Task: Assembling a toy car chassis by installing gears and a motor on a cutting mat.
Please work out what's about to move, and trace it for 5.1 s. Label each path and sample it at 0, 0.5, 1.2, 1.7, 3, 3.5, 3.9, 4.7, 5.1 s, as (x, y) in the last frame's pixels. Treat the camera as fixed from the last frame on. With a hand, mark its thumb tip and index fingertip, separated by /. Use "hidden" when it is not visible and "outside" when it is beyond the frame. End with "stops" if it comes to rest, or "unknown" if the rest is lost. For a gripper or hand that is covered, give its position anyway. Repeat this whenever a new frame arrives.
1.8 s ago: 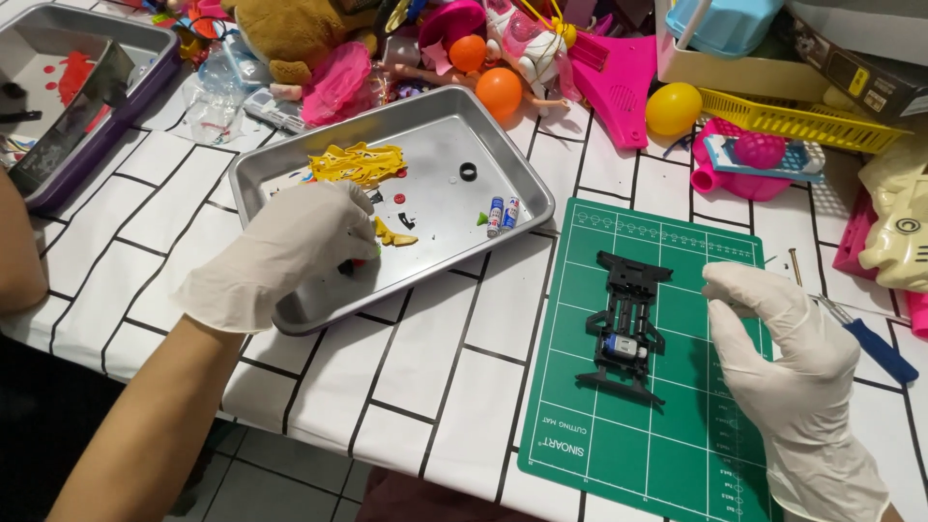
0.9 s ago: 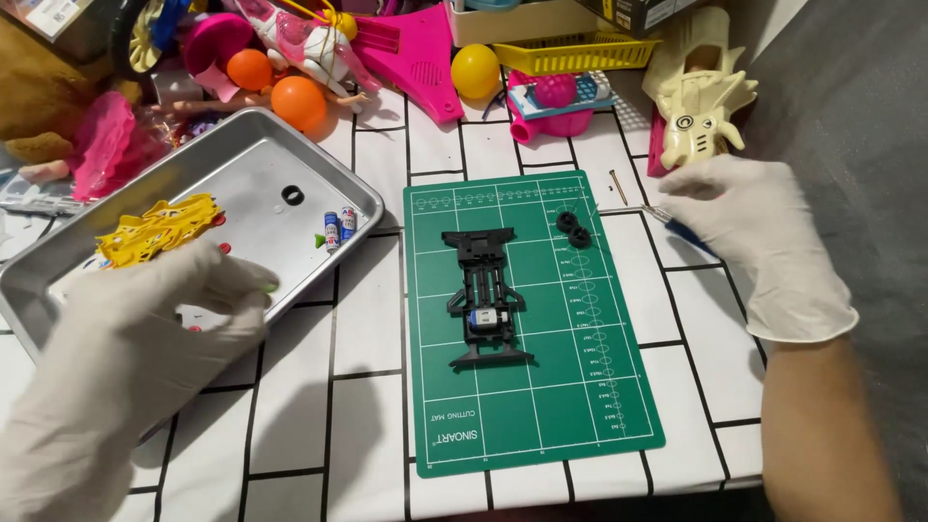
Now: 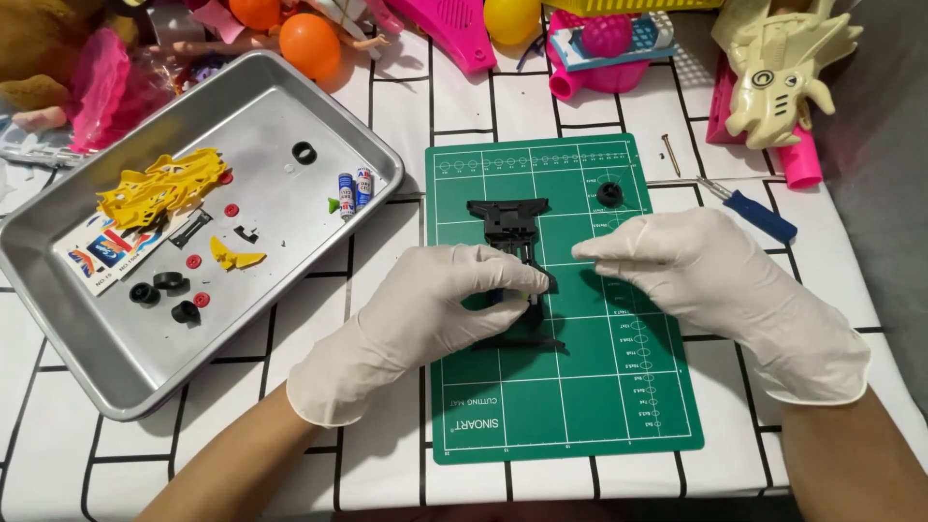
black toy car chassis with motor: (513, 261) (513, 261) (513, 261) (513, 261) (513, 261) (513, 261) (513, 265) (514, 256) (490, 242)
black wheel with metal axle: (600, 261) (575, 306) (565, 305) (564, 308) (559, 312) (551, 311) (550, 312) hidden hidden
left hand: (525, 299)/(544, 286) (533, 316)/(545, 302) (518, 306)/(523, 303) (522, 306)/(542, 308) (529, 351)/(525, 298) (526, 350)/(527, 304) (530, 348)/(527, 301) (523, 312)/(487, 246) (519, 304)/(499, 255)
right hand: (601, 272)/(579, 255) (592, 294)/(574, 304) (586, 299)/(578, 307) (588, 301)/(576, 312) (571, 307)/(565, 312) (567, 306)/(564, 318) (568, 304)/(550, 308) (545, 307)/(537, 310) (542, 301)/(536, 307)

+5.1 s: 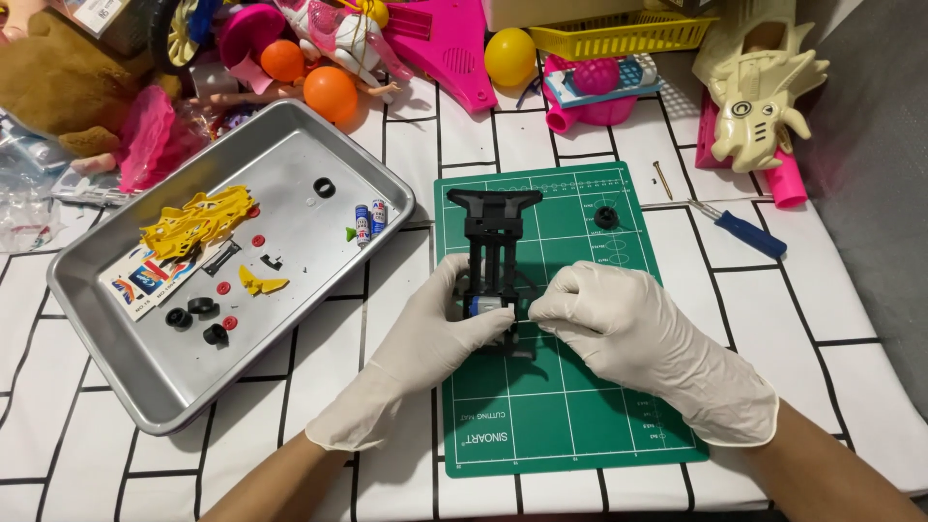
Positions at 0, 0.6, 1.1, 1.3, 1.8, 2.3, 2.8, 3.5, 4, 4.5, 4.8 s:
black toy car chassis with motor: (493, 264) (488, 262) (490, 266) (493, 270) (488, 270) (485, 263) (477, 255) (463, 248) (466, 250) stops
small green gear: hidden (508, 319) (508, 325) (510, 330) (512, 326) (510, 319) (506, 309) (497, 297) (496, 300) (501, 301) (504, 302)
black wheel with metal axle: hidden (529, 319) (526, 326) (525, 330) (528, 325) (528, 317) (566, 304) (553, 287) (550, 292) (543, 298) (544, 296)
left hand: (520, 319)/(501, 275) (511, 331)/(500, 269) (509, 337)/(494, 270) (513, 341)/(498, 273) (507, 337)/(495, 274) (508, 323)/(488, 264) (506, 314)/(482, 260) (495, 300)/(474, 257) (496, 304)/(476, 256) (505, 307)/(474, 257) (506, 306)/(475, 255)
right hand: (542, 317)/(536, 322) (539, 313)/(520, 318) (537, 320)/(527, 330) (538, 320)/(523, 331) (535, 314)/(519, 323) (530, 309)/(517, 316) (531, 316)/(519, 298) (554, 302)/(540, 273) (548, 307)/(536, 282) (541, 314)/(518, 288) (543, 306)/(520, 286)

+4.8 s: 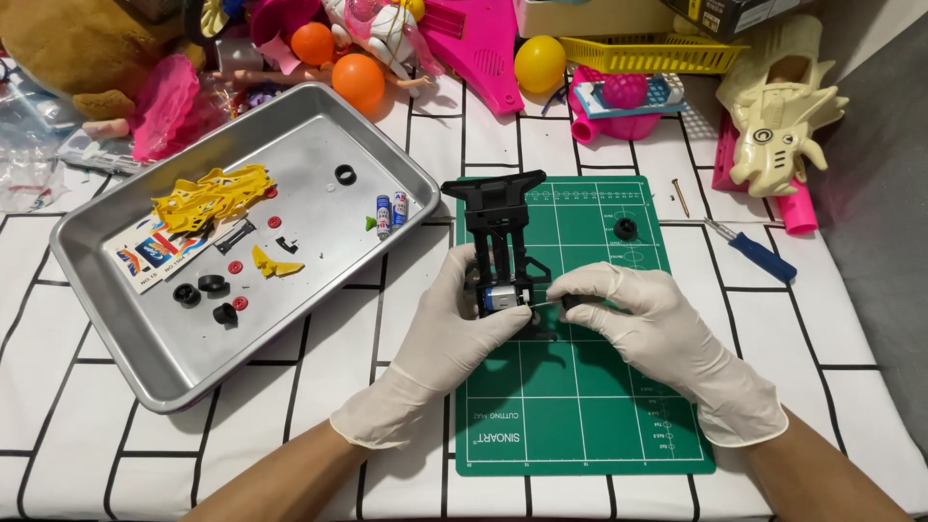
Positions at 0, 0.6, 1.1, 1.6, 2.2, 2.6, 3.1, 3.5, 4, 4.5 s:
black toy car chassis with motor: (500, 254) (504, 258) (505, 259) (498, 252) (502, 259) (506, 260) (522, 279) (520, 269) stops
black wheel with metal axle: (571, 303) (570, 312) (567, 314) (563, 304) (564, 309) (565, 312) (568, 321) (571, 322) (567, 324) (562, 320)
left hand: (535, 310)/(503, 256) (539, 315)/(506, 262) (541, 319)/(510, 263) (539, 311)/(504, 257) (537, 318)/(506, 267) (539, 320)/(507, 265) (532, 334)/(494, 260) stops
right hand: (569, 312)/(549, 291) (567, 321)/(548, 300) (560, 322)/(543, 306) (560, 327)/(554, 287) (561, 328)/(556, 293) (562, 328)/(557, 295) (567, 342)/(568, 306) (570, 347)/(575, 308) (569, 347)/(573, 311) (564, 342)/(566, 307)

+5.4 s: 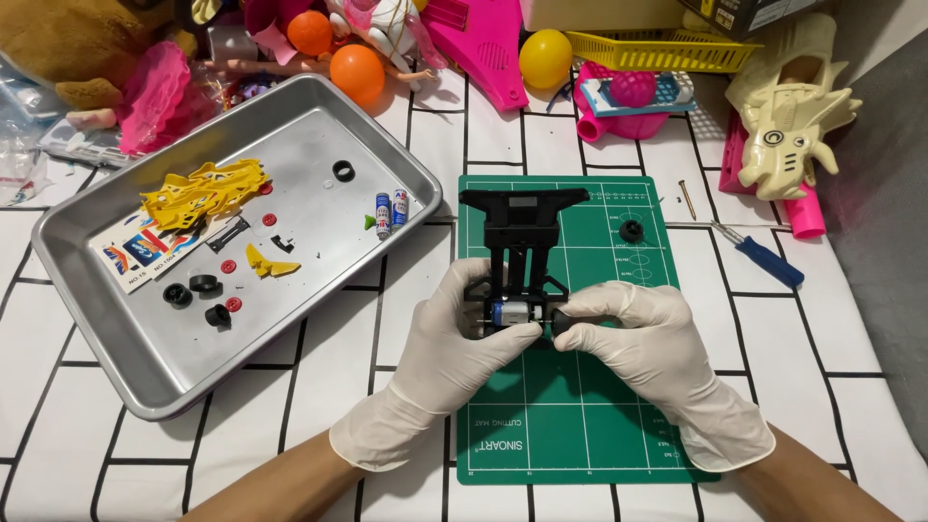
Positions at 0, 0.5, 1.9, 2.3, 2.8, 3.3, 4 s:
black toy car chassis with motor: (519, 265) (512, 259) (517, 262) (510, 254) (522, 254) (539, 265) (553, 263)
small green gear: (539, 322) (540, 314) hidden hidden (543, 298) hidden hidden
black wheel with metal axle: (561, 323) (558, 314) (551, 318) (551, 308) (560, 302) (578, 289) (585, 286)
left hand: (542, 328)/(505, 275) (539, 317)/(500, 271) (539, 324)/(504, 274) (544, 316)/(508, 262) (510, 299)/(501, 264) (558, 325)/(547, 284) (549, 320)/(544, 265)
right hand: (558, 336)/(561, 305) (561, 330)/(563, 294) (551, 333)/(552, 306) (548, 322)/(548, 293) (553, 325)/(553, 288) (541, 312)/(532, 264) (555, 308)/(550, 246)

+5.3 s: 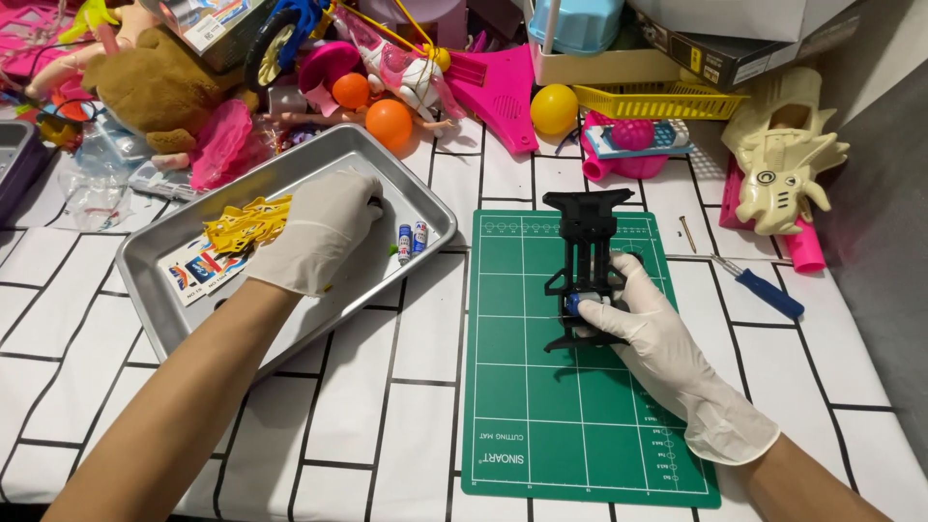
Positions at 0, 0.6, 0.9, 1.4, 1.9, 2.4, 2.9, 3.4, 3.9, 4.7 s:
black toy car chassis with motor: (587, 268) (570, 242) (569, 262) (575, 263) (573, 263) (574, 258) (581, 256) (576, 259) stops
black tire ring: (376, 202) (519, 292) (510, 298) (505, 319) (503, 319) (503, 319) hidden hidden hidden hidden
black toy wheel: (257, 328) (257, 328) (257, 328) (257, 328) (256, 325) (346, 298) (523, 315) stops
left hand: (374, 210)/(379, 200) (523, 305)/(530, 276) (513, 309)/(516, 278) (501, 337)/(521, 301) (248, 341)/(249, 314) (364, 317)/(352, 301) (533, 335)/(533, 298) (529, 326)/(530, 295) stops
right hand: (573, 307)/(577, 265) (545, 279)/(559, 245) (551, 302)/(565, 264) (563, 300)/(568, 264) (564, 302)/(570, 265) (563, 297)/(567, 265) (563, 299)/(577, 260) (559, 305)/(573, 264) (559, 308)/(573, 266) (552, 305)/(565, 267)

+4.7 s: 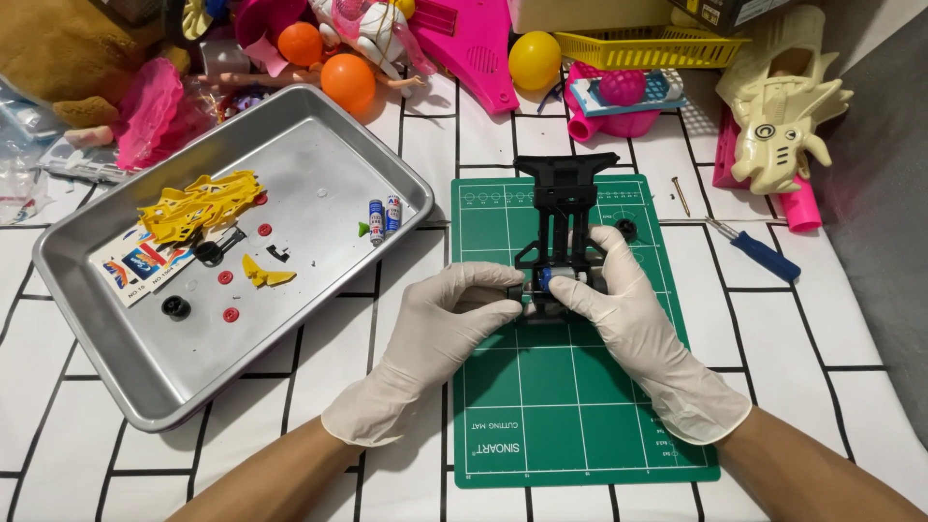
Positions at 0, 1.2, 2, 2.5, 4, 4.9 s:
left hand: (525, 307)/(522, 273) (520, 312)/(517, 286) (521, 316)/(509, 284) (532, 308)/(515, 264) (522, 314)/(517, 287) (517, 310)/(523, 294)

